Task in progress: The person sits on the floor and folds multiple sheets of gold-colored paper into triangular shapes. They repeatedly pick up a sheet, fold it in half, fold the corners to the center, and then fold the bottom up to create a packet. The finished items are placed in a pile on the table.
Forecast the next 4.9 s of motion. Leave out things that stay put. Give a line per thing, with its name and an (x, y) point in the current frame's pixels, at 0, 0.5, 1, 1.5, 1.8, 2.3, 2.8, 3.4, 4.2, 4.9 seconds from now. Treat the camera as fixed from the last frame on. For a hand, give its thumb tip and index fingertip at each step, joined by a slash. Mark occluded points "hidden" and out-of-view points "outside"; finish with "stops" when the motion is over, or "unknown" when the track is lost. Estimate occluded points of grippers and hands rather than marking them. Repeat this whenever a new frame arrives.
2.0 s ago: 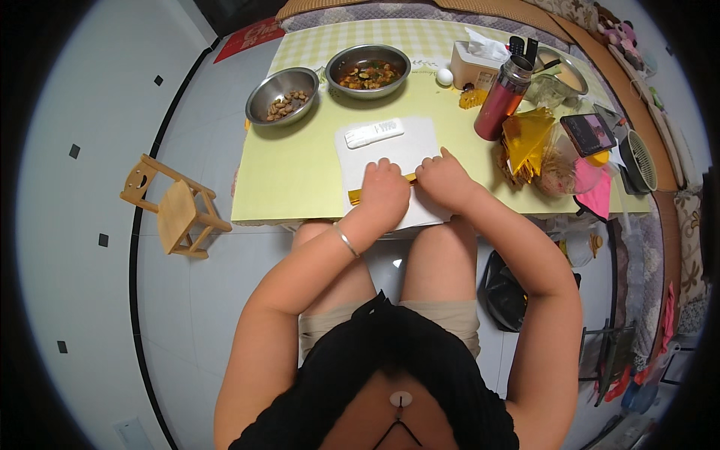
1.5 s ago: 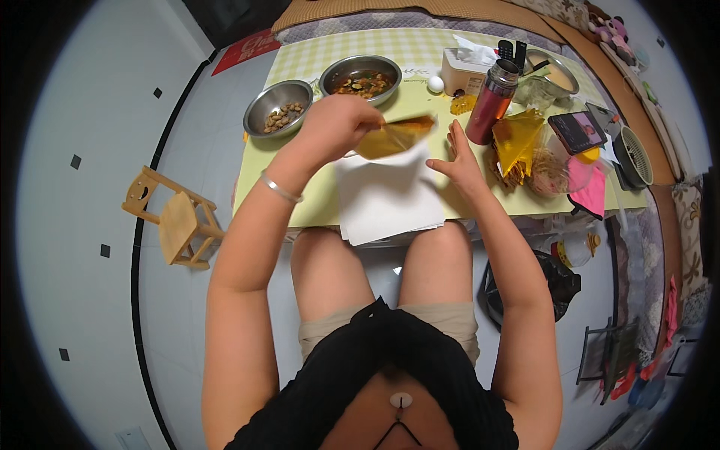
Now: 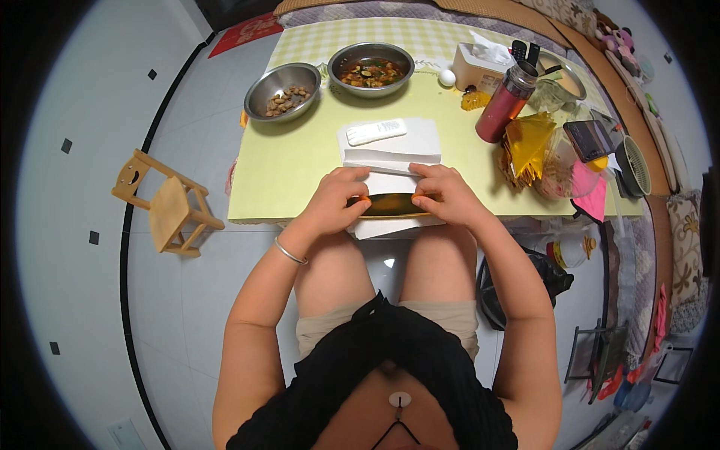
gold foil paper sheet: (391, 191) (391, 190) (395, 180) (402, 185) (401, 184) (403, 185) (402, 183) (397, 176) (395, 173) (392, 185)
left hand: (365, 206)/(362, 201) (360, 188)/(353, 187) (374, 182)/(371, 153) (390, 197)/(391, 170) (403, 219)/(398, 176) (404, 228)/(407, 185) (383, 234)/(391, 186) (419, 208)/(410, 207) (409, 188)/(401, 195) (375, 221)/(379, 198)
right hand: (418, 204)/(421, 200) (415, 185)/(422, 184) (417, 177)/(426, 179) (423, 175)/(431, 177) (424, 174)/(431, 175) (432, 179)/(441, 168) (415, 230)/(426, 191) (436, 198)/(437, 191) (412, 219)/(414, 178) (416, 240)/(400, 209)

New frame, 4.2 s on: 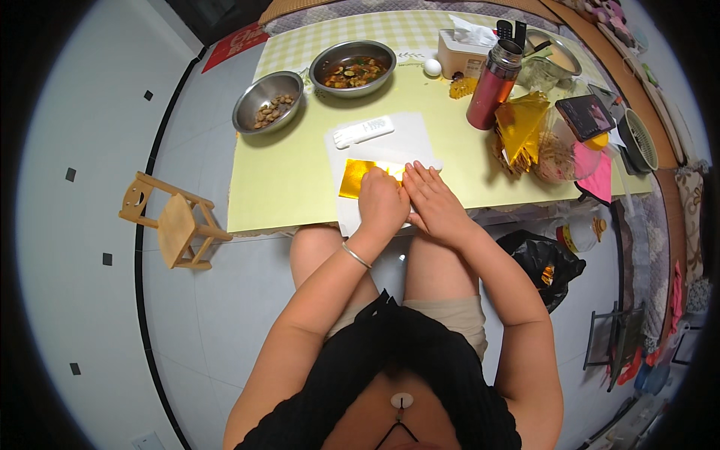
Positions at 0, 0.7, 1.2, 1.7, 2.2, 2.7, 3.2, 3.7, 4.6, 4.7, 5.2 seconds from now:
gold foil paper sheet: (385, 171) (382, 185) (386, 186) (387, 185) (386, 184) (386, 185) (397, 189) (398, 193) (397, 203) (397, 199) (388, 168)
left hand: (401, 185)/(394, 193) (368, 222)/(370, 199) (365, 205)/(367, 198) (367, 187)/(364, 166) (367, 183)/(365, 165) (376, 207)/(373, 198) (380, 183)/(374, 153) (399, 222)/(396, 186) (365, 212)/(367, 198) (364, 202)/(365, 194) (344, 182)/(344, 180)
right hand: (407, 216)/(405, 175) (412, 237)/(393, 208) (392, 215)/(399, 204) (393, 206)/(398, 194) (393, 204)/(387, 182) (392, 205)/(388, 179) (421, 164)/(401, 137) (412, 200)/(405, 166) (433, 204)/(425, 180) (432, 190)/(429, 179) (431, 174)/(430, 169)

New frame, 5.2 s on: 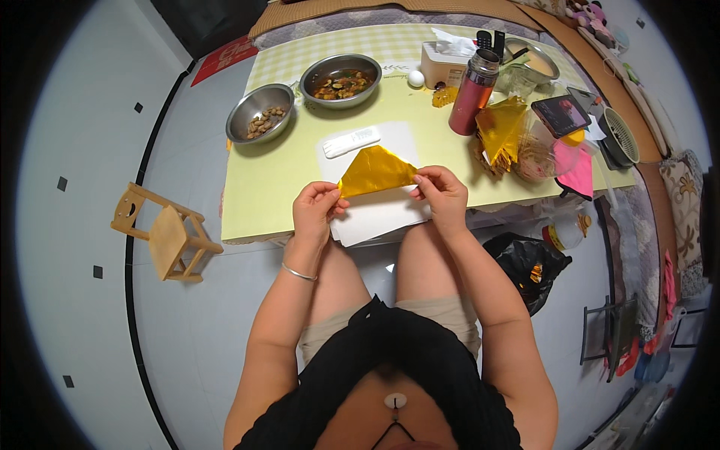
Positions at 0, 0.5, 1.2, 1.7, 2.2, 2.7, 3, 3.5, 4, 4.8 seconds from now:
gold foil paper sheet: (377, 172) (385, 185) (493, 128) (499, 121) (507, 115) (507, 117) hidden hidden hidden hidden
gold foil paper sheet: (377, 214) (377, 214) (377, 214) (377, 214) (377, 214) (377, 214) (377, 214) (377, 214) (377, 214) (368, 183)
left hand: (335, 188)/(334, 187) (343, 203)/(342, 188) (467, 147)/(462, 153) (482, 133)/(478, 146) (497, 125)/(493, 139) (446, 129)/(434, 123) (381, 164)/(379, 164) (355, 170)/(355, 170) (336, 180)/(334, 176) (358, 218)/(359, 210)
right hand: (417, 177)/(416, 173) (429, 190)/(427, 187) (519, 185)/(515, 173) (503, 192)/(499, 180) (504, 182)/(507, 160) (520, 177)/(526, 155) (497, 118)/(498, 99) (507, 130)/(510, 119) (514, 108)/(521, 111) (417, 216)/(409, 183)

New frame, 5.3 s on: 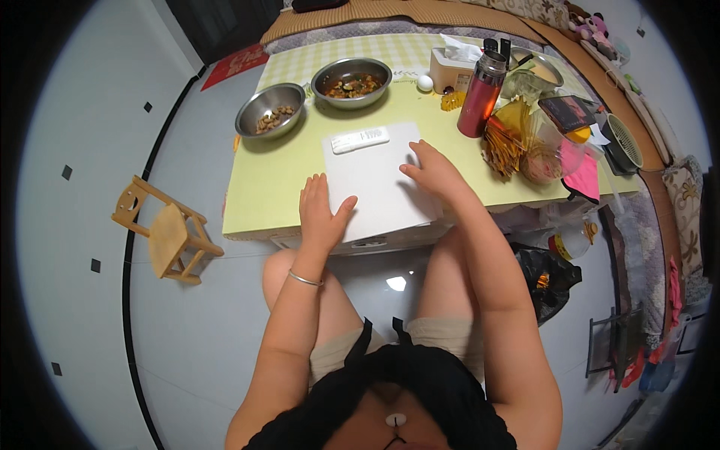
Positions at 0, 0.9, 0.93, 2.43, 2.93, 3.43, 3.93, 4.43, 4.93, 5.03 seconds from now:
left hand: (353, 199)/(326, 173) (367, 192)/(348, 157) unknown
right hand: (403, 167)/(413, 148) (402, 166)/(413, 138) (401, 165)/(412, 137) (384, 150)/(388, 122) (482, 127)/(500, 110) (492, 149)/(510, 126) (438, 207)/(432, 185) (399, 157)/(396, 136) (380, 138)/(383, 127) (381, 141)/(381, 124)

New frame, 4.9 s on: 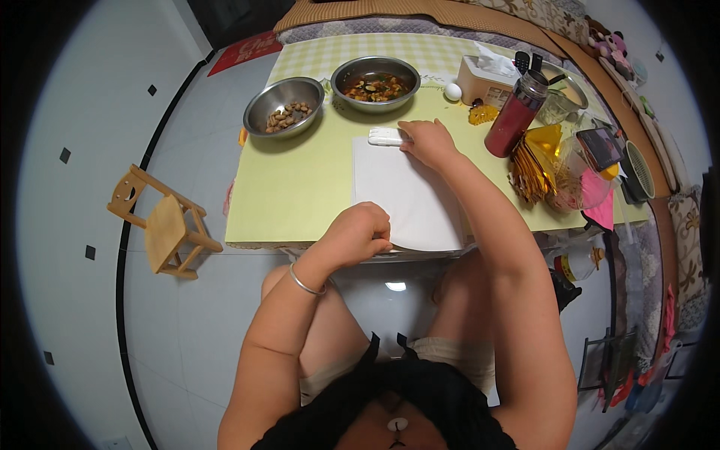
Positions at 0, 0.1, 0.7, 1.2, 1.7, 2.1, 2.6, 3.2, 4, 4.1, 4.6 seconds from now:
gold foil paper sheet: (407, 197) (407, 198) (411, 187) (405, 181) (412, 182) (413, 179) (405, 188) (404, 193) (411, 197) stops
left hand: (385, 247)/(380, 240) (386, 244)/(383, 239) (381, 192)/(377, 183) (365, 186)/(355, 165) (382, 190)/(394, 175) (407, 234)/(404, 188) (360, 194)/(353, 173) (359, 187)/(358, 182) (363, 199)/(356, 204) (366, 201)/(356, 206) (365, 206)/(355, 210)
right hand: (401, 147)/(404, 134) (402, 150)/(403, 132) (448, 186)/(449, 190) (440, 175)/(450, 179) (439, 179)/(452, 173) (405, 213)/(411, 176) (445, 183)/(447, 165) (443, 173)/(441, 166) (448, 183)/(449, 190) (448, 184)/(452, 192) (448, 187)/(455, 193)

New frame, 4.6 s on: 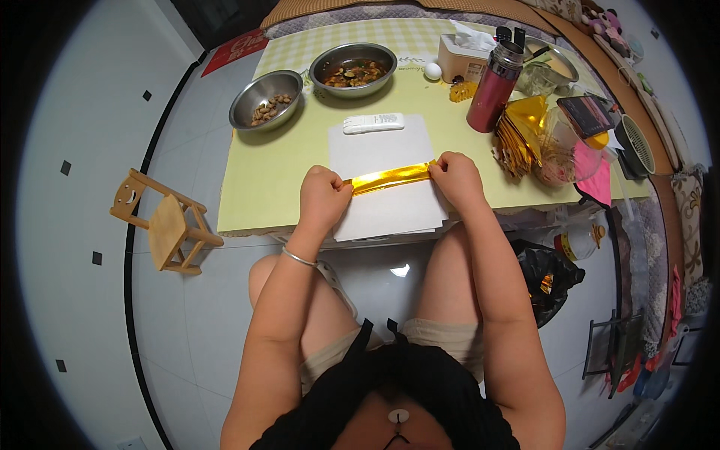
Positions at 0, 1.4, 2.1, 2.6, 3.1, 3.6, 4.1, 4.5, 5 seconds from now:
gold foil paper sheet: (390, 178) (384, 179) (407, 166) (407, 144) (378, 198) (369, 192) (364, 188) stops
left hand: (348, 188)/(338, 193) (366, 204)/(347, 191) (387, 173)/(383, 170) (376, 171)/(384, 167) (365, 202)/(366, 181) (348, 230)/(351, 220) (331, 206)/(323, 201) (387, 237)/(368, 191) (386, 239)/(367, 190)
right hand: (431, 166)/(439, 171) (413, 179)/(414, 174) (427, 157)/(426, 157) (424, 166)/(434, 118) (428, 208)/(405, 194) (414, 210)/(408, 204) (393, 172)/(405, 169) (395, 172)/(406, 170) (405, 169)/(414, 171)

